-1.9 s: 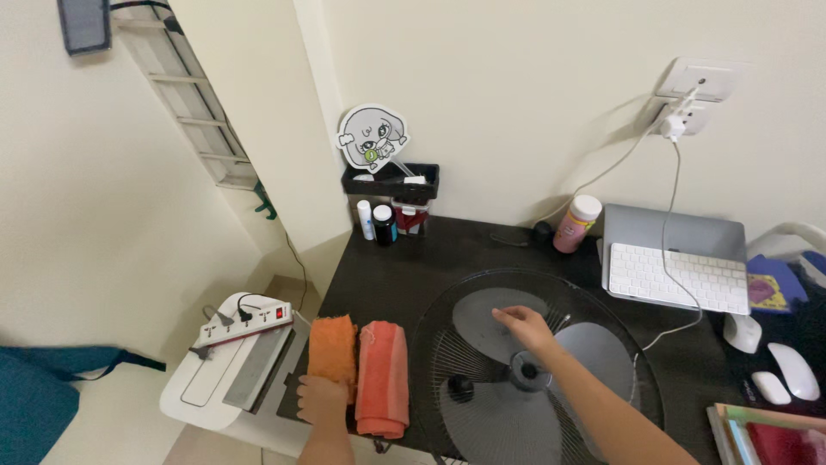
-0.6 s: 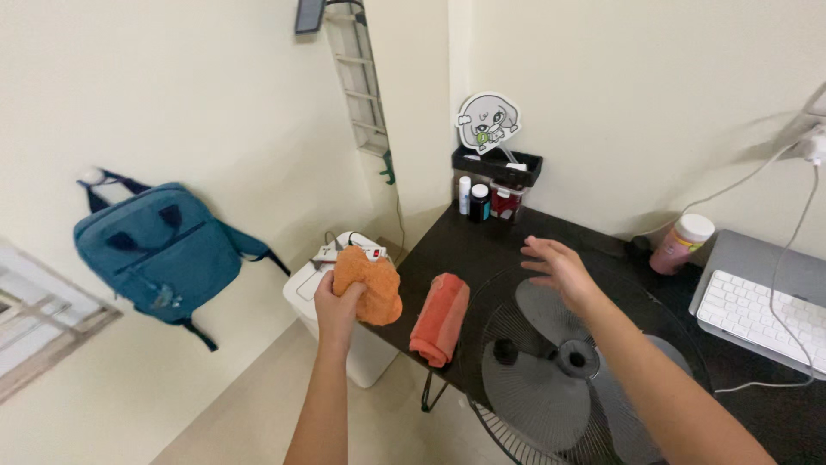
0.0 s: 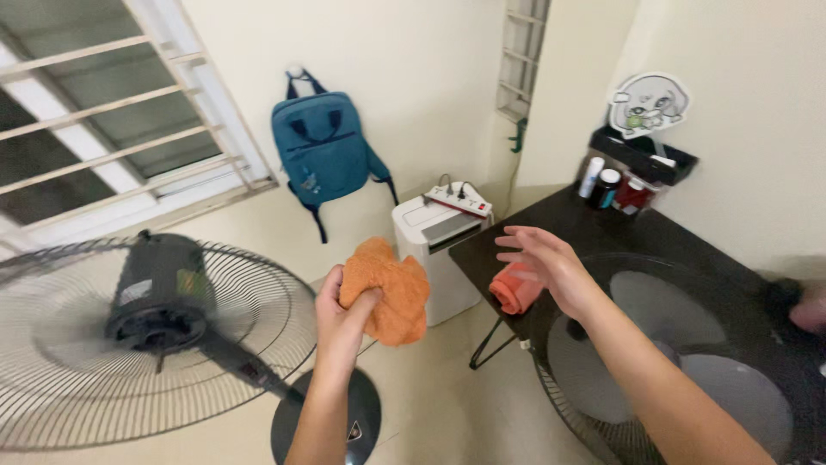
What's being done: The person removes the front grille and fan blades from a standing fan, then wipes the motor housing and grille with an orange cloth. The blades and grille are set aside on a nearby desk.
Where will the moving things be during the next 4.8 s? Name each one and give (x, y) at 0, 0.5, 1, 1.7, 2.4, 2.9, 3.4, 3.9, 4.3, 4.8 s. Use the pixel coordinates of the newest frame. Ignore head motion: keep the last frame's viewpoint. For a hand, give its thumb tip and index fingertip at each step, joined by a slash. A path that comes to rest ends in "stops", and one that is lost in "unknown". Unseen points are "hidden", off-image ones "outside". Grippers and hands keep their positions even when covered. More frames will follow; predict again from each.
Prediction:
orange cloth: (386, 292) (247, 379) outside (94, 450) (98, 404) (141, 354) (139, 365) (64, 371) (67, 315) (108, 279)
black standing fan with rear grille: (161, 329) (161, 329) (161, 329) (161, 329) (161, 329) (161, 329) (161, 329) (137, 324) (150, 321) (150, 322)
left hand: (376, 290)/(370, 275) (226, 384)/(220, 360) outside/(74, 448) (58, 451)/(64, 415) outside/(70, 356) (92, 405)/(103, 360) (74, 398)/(95, 361) (45, 363)/(41, 341) (136, 293)/(70, 285) (154, 258)/(127, 247)
right hand: (526, 235)/(508, 230) (364, 278)/(358, 266) (238, 347)/(244, 325) (150, 376)/(147, 346) (78, 401)/(59, 378) (127, 282)/(138, 291) (120, 286)/(122, 293) (104, 251)/(96, 238) (92, 239)/(87, 227) (100, 239)/(90, 231)

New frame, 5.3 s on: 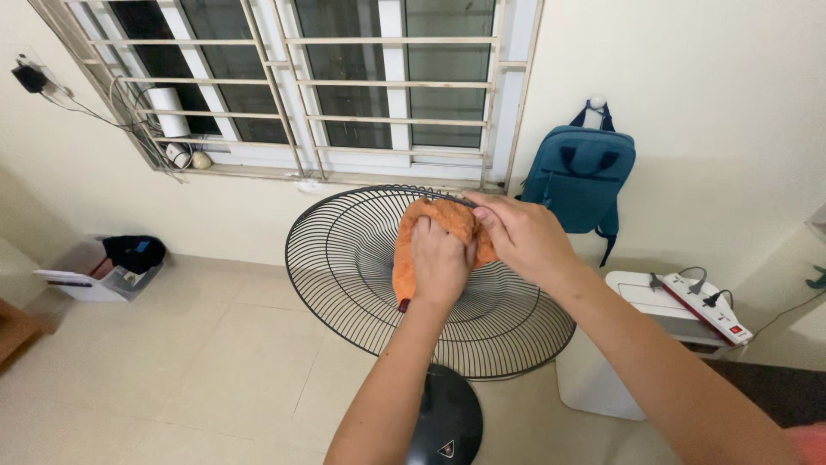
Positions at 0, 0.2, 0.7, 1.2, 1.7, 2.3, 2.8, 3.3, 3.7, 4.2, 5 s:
orange cloth: (436, 239) (435, 237) (435, 244) (437, 268) (434, 265) (406, 225) (408, 229) (414, 246) (415, 271) (383, 252) (375, 230)
left hand: (473, 238)/(466, 224) (471, 237)/(466, 219) (468, 243)/(459, 231) (457, 276)/(447, 261) (451, 278)/(441, 254) (429, 210)/(418, 203) (430, 220)/(417, 212) (429, 250)/(417, 242) (429, 273)/(415, 264) (390, 253)/(380, 239) (392, 229)/(381, 224)

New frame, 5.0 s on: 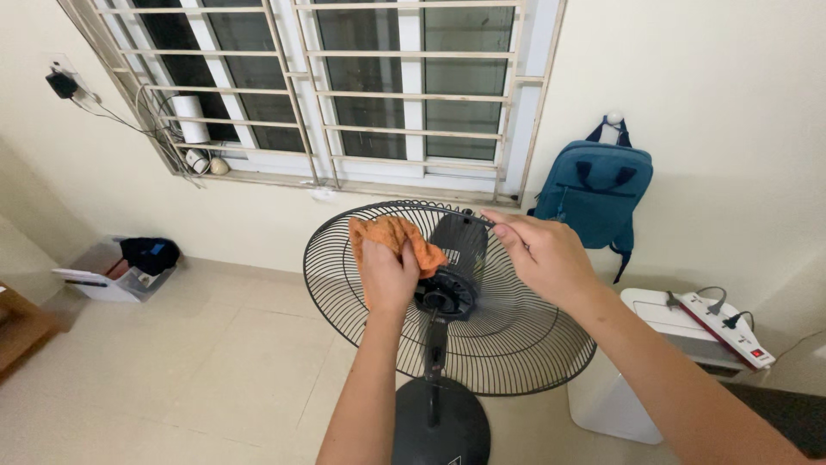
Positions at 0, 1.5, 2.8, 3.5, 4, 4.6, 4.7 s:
orange cloth: (391, 242) (355, 246) (366, 250) (387, 239) (413, 265) (465, 288) (474, 296)
left hand: (408, 241)/(397, 236) (372, 235)/(349, 234) (390, 245)/(380, 240) (416, 221)/(402, 217) (432, 257)/(420, 254) (497, 291)/(486, 274) (509, 302)/(497, 282)
right hand: (497, 228)/(482, 214) (500, 228)/(487, 213) (497, 225)/(482, 214) (495, 225)/(483, 212) (493, 222)/(482, 212) (508, 227)/(504, 198) (522, 233)/(517, 206)

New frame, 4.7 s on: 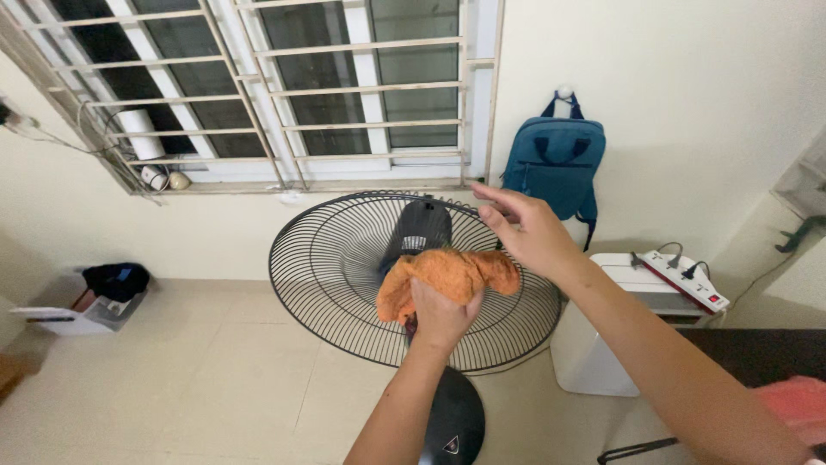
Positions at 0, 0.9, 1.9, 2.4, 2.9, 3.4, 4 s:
orange cloth: (445, 279) (466, 271) (492, 273) (485, 271) (463, 275) (477, 352) (463, 306)
left hand: (479, 280)/(465, 261) (479, 279)/(478, 266) (521, 284)/(525, 268) (508, 275)/(510, 260) (485, 273)/(476, 262) (476, 329)/(476, 318) (445, 262)/(461, 253)
right hand: (482, 211)/(475, 185) (514, 235)/(496, 227) (520, 225)/(495, 225) (516, 227)/(496, 225) (508, 230)/(491, 224) (514, 235)/(493, 228) (499, 299)/(489, 241)

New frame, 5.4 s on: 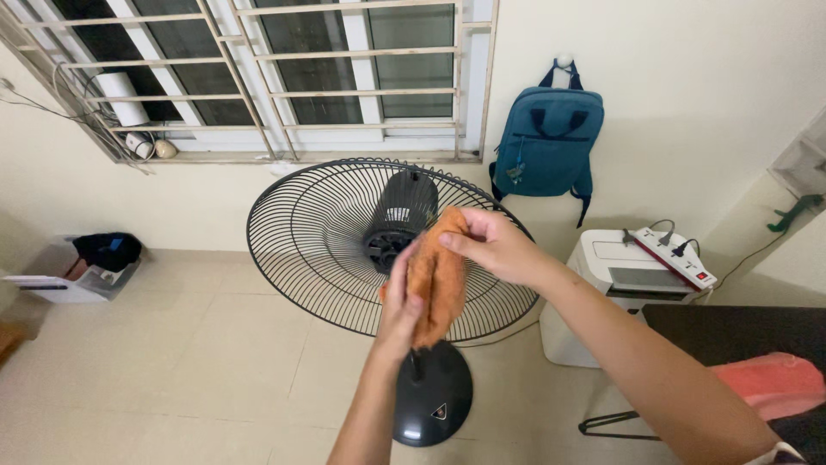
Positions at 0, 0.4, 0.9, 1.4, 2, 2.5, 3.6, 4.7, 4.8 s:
orange cloth: (435, 276) (461, 296) (420, 262) (461, 259) (501, 295) (416, 277) (481, 302) (412, 286) (420, 289)
left hand: (432, 288)/(418, 241) (449, 290)/(430, 268) (458, 256)/(419, 239) (500, 258)/(472, 232) (470, 287)/(489, 269) (440, 281)/(418, 257) (511, 312)/(504, 287) (443, 281)/(415, 263) (453, 285)/(427, 265)
right hand: (444, 238)/(435, 235) (466, 246)/(470, 233) (486, 203)/(457, 185) (483, 206)/(459, 186) (478, 206)/(459, 189) (530, 240)/(495, 229) (527, 239)/(488, 244) (536, 273)/(491, 269) (535, 272)/(490, 270)

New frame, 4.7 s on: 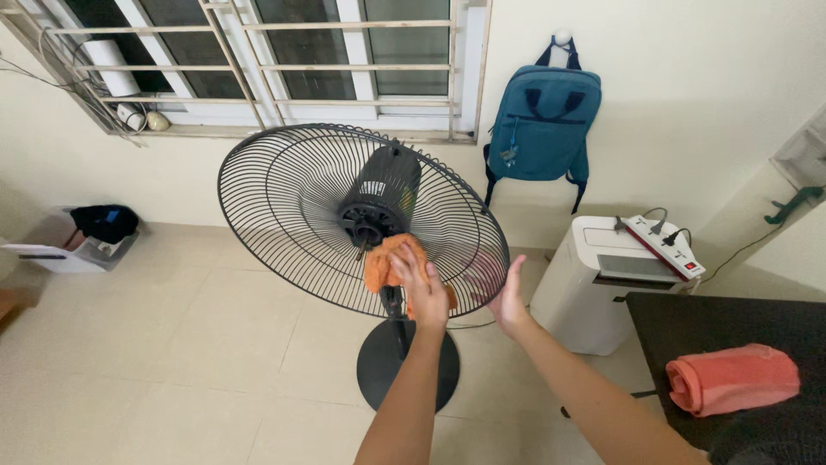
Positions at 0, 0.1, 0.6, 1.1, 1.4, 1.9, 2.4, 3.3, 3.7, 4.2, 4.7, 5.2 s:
orange cloth: (399, 266) (407, 270) (438, 295) (445, 310) (446, 314) (391, 283) (425, 278) (447, 310) (427, 298) (372, 273) (381, 275) (382, 285)
black standing fan with rear grille: (366, 225) (372, 223) (366, 227) (372, 233) (371, 234) (377, 233) (376, 230) (376, 233) (381, 231) (387, 231) stops
left hand: (430, 263)/(403, 243) (440, 267)/(414, 246) (473, 302)/(460, 275) (475, 321)/(470, 299) (466, 322)/(465, 312) (395, 291)/(391, 267) (464, 292)/(452, 263) (473, 331)/(477, 303) (432, 324)/(443, 297) (388, 288)/(399, 265) (394, 292)/(404, 266) (400, 303)/(410, 279)
right hand: (525, 259)/(481, 254) (525, 258)/(480, 254) (518, 259)/(474, 258) (527, 265)/(488, 261) (529, 267)/(483, 262) (535, 279)/(489, 264) (531, 279)/(477, 267) (533, 281)/(488, 267) (527, 290)/(484, 273) (512, 305)/(472, 295) stops

